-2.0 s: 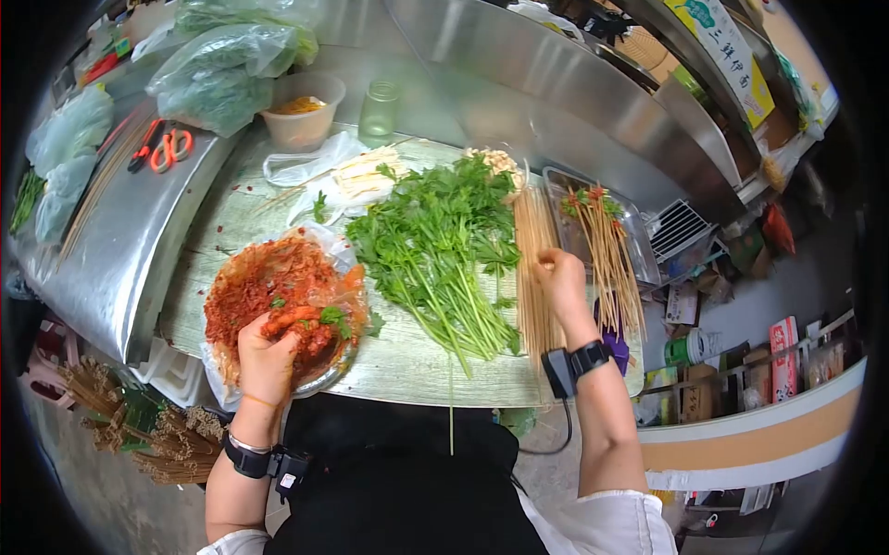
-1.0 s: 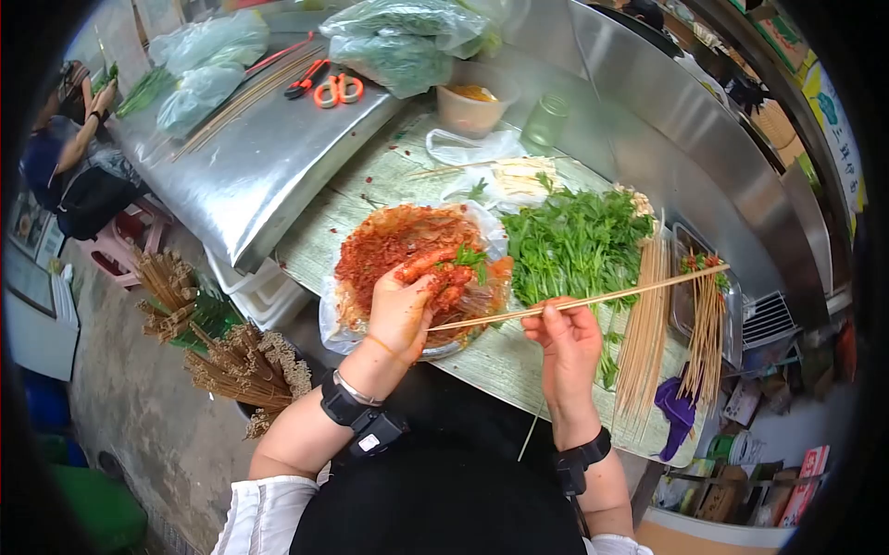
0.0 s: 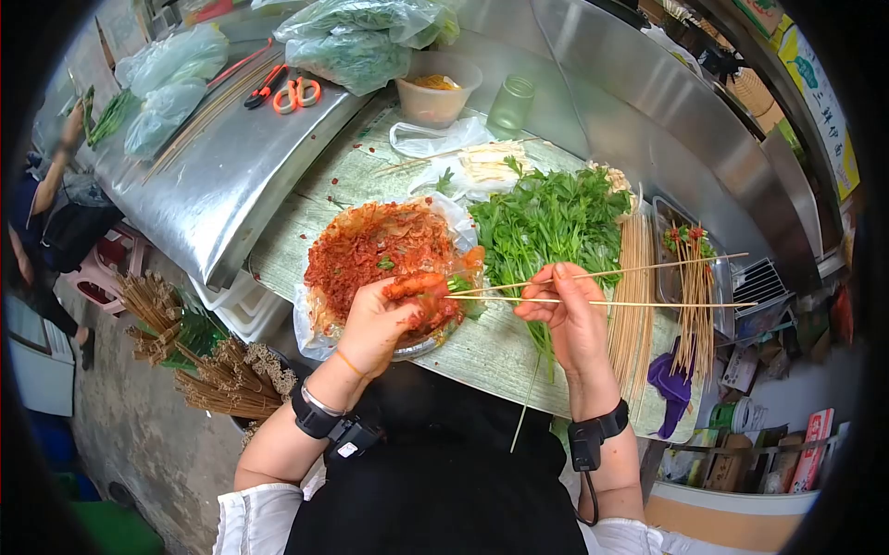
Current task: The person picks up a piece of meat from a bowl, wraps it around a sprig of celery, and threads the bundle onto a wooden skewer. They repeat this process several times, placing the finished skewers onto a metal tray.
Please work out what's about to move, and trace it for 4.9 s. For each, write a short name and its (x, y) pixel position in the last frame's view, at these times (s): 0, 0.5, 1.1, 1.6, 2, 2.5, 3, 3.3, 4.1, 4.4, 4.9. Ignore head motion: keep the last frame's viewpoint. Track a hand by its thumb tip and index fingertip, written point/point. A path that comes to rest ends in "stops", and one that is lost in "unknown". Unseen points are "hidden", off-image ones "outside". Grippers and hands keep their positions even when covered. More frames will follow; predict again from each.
meat and celery bundle: (447, 289) (437, 285) (419, 266) (414, 259) (421, 258) (579, 231) (711, 247) (714, 242) hidden hidden hidden
pair of wooden skewers: (600, 289) (596, 298) (574, 378) (541, 413) (527, 421) (646, 320) (704, 305) hidden hidden hidden hidden
celery sprig: hidden hidden hidden hidden hidden hidden hidden (620, 282) (634, 261) (580, 295) (515, 330)
left hand: (424, 307)/(436, 280) (417, 295)/(429, 281) (406, 282)/(414, 261) (401, 280)/(406, 257) (408, 278)/(408, 258) (387, 256)/(377, 222) (388, 261)/(385, 232) (387, 266)/(388, 238) (389, 270)/(393, 248) (390, 269)/(395, 248) (508, 335)/(512, 323)
right hand: (565, 266)/(539, 277) (570, 274)/(544, 284) (514, 330)/(499, 326) (462, 335)/(463, 325) (442, 317)/(442, 304) (658, 326)/(648, 313) (713, 285)/(706, 279) (646, 270)/(641, 267) (647, 246)/(634, 227) (604, 267)/(591, 262) (532, 307)/(529, 301)

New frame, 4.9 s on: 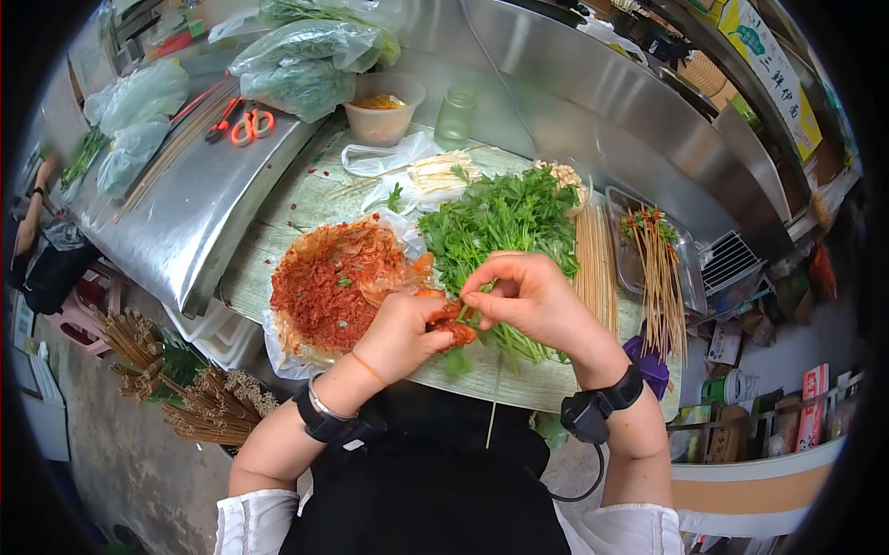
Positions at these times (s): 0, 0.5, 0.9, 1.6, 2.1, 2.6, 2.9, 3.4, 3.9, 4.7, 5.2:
celery sprig: (463, 326) (454, 315) (439, 308) (436, 311) (448, 310) (453, 345) (452, 354) stops
left hand: (458, 332)/(461, 320) (420, 316)/(432, 302) (397, 318)/(408, 297) (401, 314)/(408, 300) (409, 329)/(418, 312) (338, 323)/(339, 309) (329, 305)/(326, 296) (318, 293)/(317, 287) (318, 278)/(321, 277) (330, 280)/(330, 274) (333, 277)/(348, 270)
right hand: (473, 301)/(471, 297) (459, 315)/(460, 303) (469, 304)/(460, 284) (471, 293)/(467, 285) (440, 320)/(436, 299) (454, 347)/(458, 337) (453, 356)/(455, 347) stops

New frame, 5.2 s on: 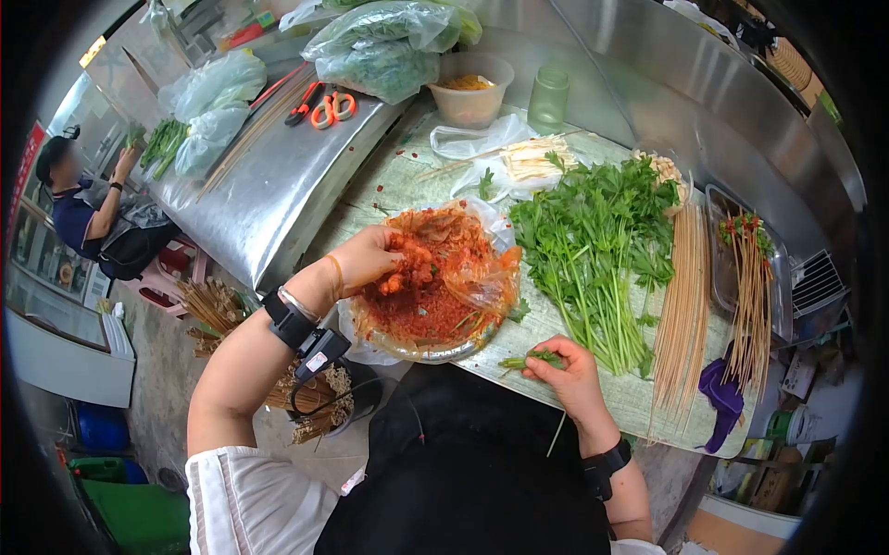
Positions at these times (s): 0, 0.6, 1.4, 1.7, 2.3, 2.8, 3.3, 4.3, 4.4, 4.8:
piece of marinated meat: hidden hidden hidden hidden hidden hidden (426, 280) (408, 276) stops
left hand: (412, 266)/(429, 259) (423, 262)/(435, 256) (439, 291)/(450, 266) (446, 231)/(448, 223) (432, 236)/(438, 227) (439, 280)/(449, 272) (431, 284)/(447, 270) (414, 275)/(429, 261) (415, 274)/(430, 261) (420, 279)/(434, 267)

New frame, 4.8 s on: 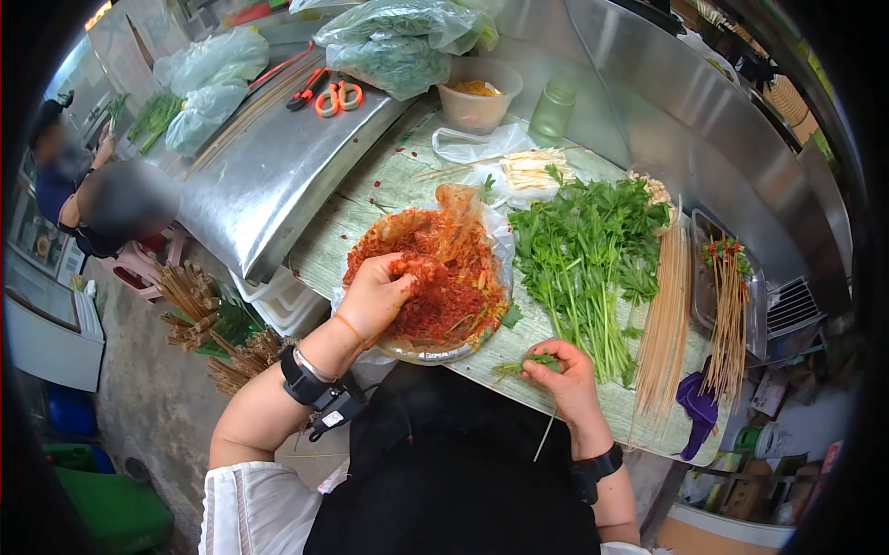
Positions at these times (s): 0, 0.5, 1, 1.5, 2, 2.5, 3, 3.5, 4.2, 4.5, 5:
celery sprig: (529, 365) (489, 304) (503, 311) (498, 294) (478, 269) (458, 275) (475, 300) (480, 300) (484, 293) (471, 278) (476, 275)
piece of marinated meat: (413, 271) (450, 300) (467, 304) (464, 289) (451, 280) (425, 285) (439, 294) (446, 295) (452, 296) (447, 288) (449, 286)
pair of wooden skewers: hidden hidden hidden (678, 322) (646, 299) (591, 342) (619, 307) (635, 320) (645, 348) (619, 333) (604, 335)
left hand: (424, 279)/(439, 268) (456, 303)/(466, 290) (465, 316)/(473, 294) (459, 299)/(464, 275) (450, 281)/(450, 261) (442, 288)/(441, 264) (451, 314)/(455, 285) (452, 313)/(462, 287) (455, 305)/(463, 281) (446, 292)/(454, 268) (447, 290)/(457, 270)
right hand: (529, 365)/(534, 356) (486, 313)/(493, 302) (556, 311)/(558, 290) (674, 321)/(677, 330) (648, 298)/(643, 297) (528, 334)/(518, 337) (596, 290)/(570, 295) (597, 297)/(573, 304) (572, 314)/(556, 316) (591, 312)/(570, 310) (581, 316)/(562, 311)

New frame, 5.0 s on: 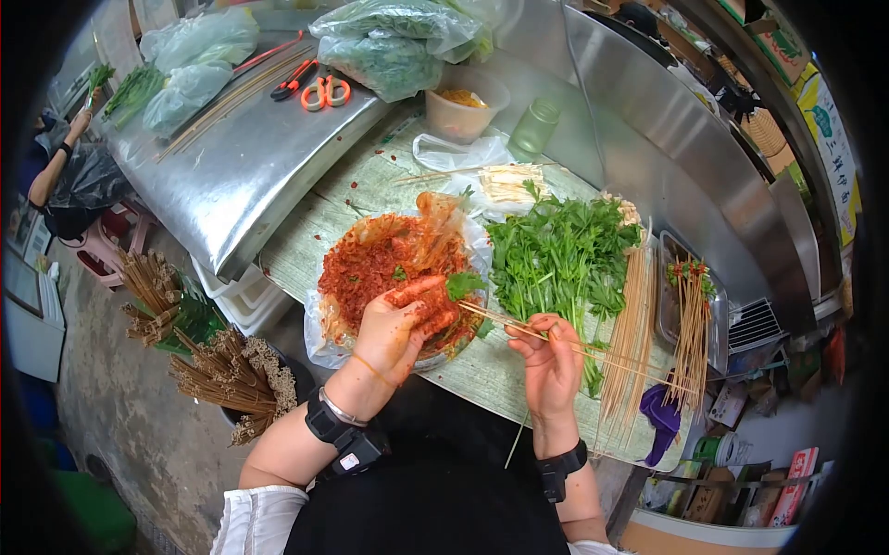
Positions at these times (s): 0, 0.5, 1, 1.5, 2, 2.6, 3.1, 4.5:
celery sprig: (463, 286) (460, 285) (456, 280) (451, 280) (484, 264) (716, 278) (711, 274) hidden
piece of marinated meat: (435, 296) (432, 295) (428, 291) (421, 292) (452, 272) (710, 278) (705, 276) hidden
pair of wooden skewers: (581, 348) (508, 328) (524, 423) (505, 426) (552, 390) (706, 338) hidden hidden
left hand: (428, 299)/(438, 279) (431, 304)/(435, 278) (425, 303)/(429, 274) (418, 297)/(424, 270) (410, 278)/(413, 256) (411, 277)/(412, 247) (414, 281)/(418, 255) (557, 310)/(576, 295)
right hand: (559, 329)/(541, 324) (538, 331)/(523, 325) (482, 352)/(479, 340) (462, 348)/(459, 331) (515, 360)/(516, 339) (725, 321)/(722, 313) (660, 299)/(656, 295) (586, 332)/(587, 324)

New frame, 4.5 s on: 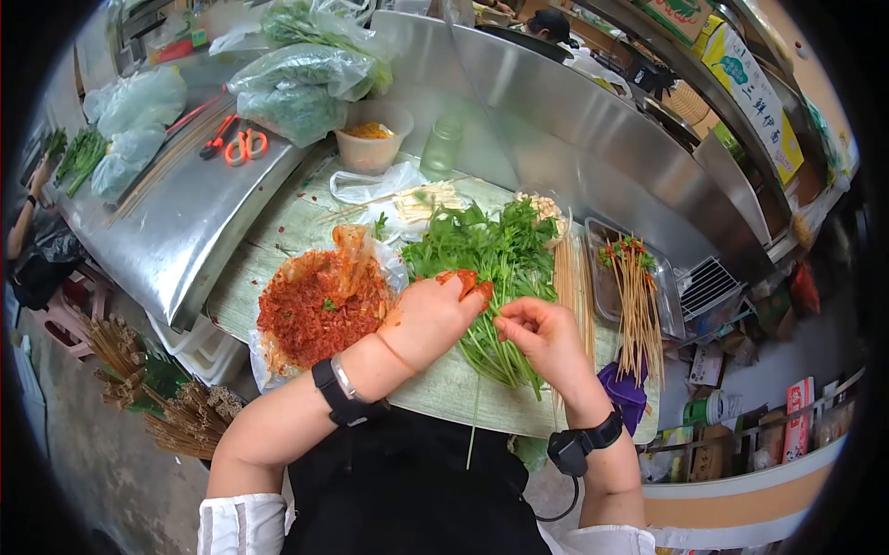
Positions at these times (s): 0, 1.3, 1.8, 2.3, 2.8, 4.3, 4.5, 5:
celery sprig: (489, 311) (454, 247) (434, 271) (419, 275) (467, 354) (443, 363) stops
left hand: (465, 309)/(481, 292) (382, 228)/(388, 209) (389, 262)/(402, 248) (383, 289)/(396, 275) (335, 326)/(334, 303) (325, 348)/(323, 344) (322, 352)/(320, 350) (324, 333)/(335, 319)
right hand: (500, 324)/(501, 318) (482, 247)/(476, 247) (454, 280)/(451, 260) (440, 272)/(431, 262) (447, 337)/(451, 327) (453, 372)/(458, 365) stops

